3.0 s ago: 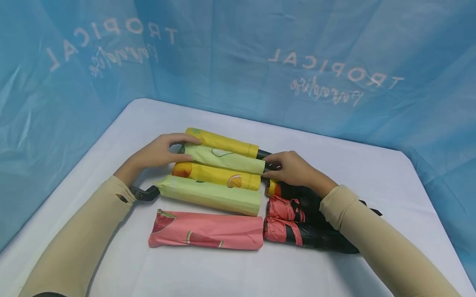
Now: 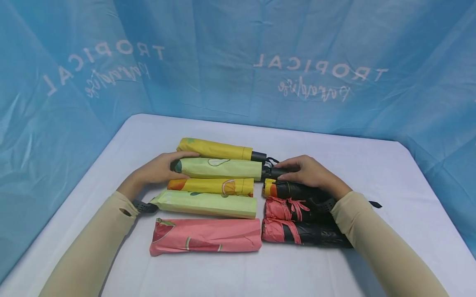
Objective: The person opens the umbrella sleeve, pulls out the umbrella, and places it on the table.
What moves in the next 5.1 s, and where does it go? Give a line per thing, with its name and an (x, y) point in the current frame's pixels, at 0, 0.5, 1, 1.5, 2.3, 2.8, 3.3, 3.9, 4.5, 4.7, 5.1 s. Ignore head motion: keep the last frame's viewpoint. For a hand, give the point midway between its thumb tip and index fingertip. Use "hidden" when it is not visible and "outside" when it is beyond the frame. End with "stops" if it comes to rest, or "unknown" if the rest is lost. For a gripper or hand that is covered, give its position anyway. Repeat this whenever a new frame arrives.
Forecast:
black folded umbrella with yellow trim: (273, 172) (273, 172) (277, 173) (279, 173) (285, 174) (284, 174) (286, 174) (290, 176) stops
right hand: (271, 172) (272, 173) (280, 174) (285, 175) (294, 176) (297, 176) (302, 177) (309, 179) (310, 177) (310, 176) (315, 177)

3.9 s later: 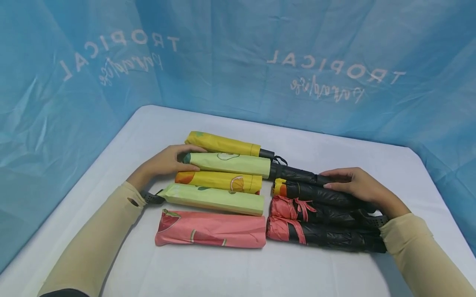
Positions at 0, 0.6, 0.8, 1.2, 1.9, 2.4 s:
black folded umbrella with yellow trim: (297, 175) (298, 174) (298, 174) (301, 175) (313, 177) (316, 179)
right hand: (316, 180) (317, 177) (318, 177) (323, 177) (346, 183) (352, 186)

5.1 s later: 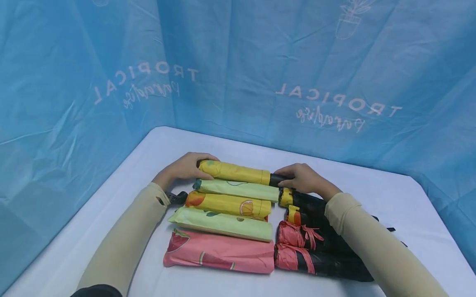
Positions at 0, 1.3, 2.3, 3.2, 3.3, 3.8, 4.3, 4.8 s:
black folded umbrella with yellow trim: (278, 179) (288, 181) (292, 182) (297, 183) (298, 184) (303, 185) (311, 186) (314, 188)
right hand: (271, 178) (293, 182) (300, 184) (312, 186) (313, 187) (324, 190) (338, 194) (342, 194)

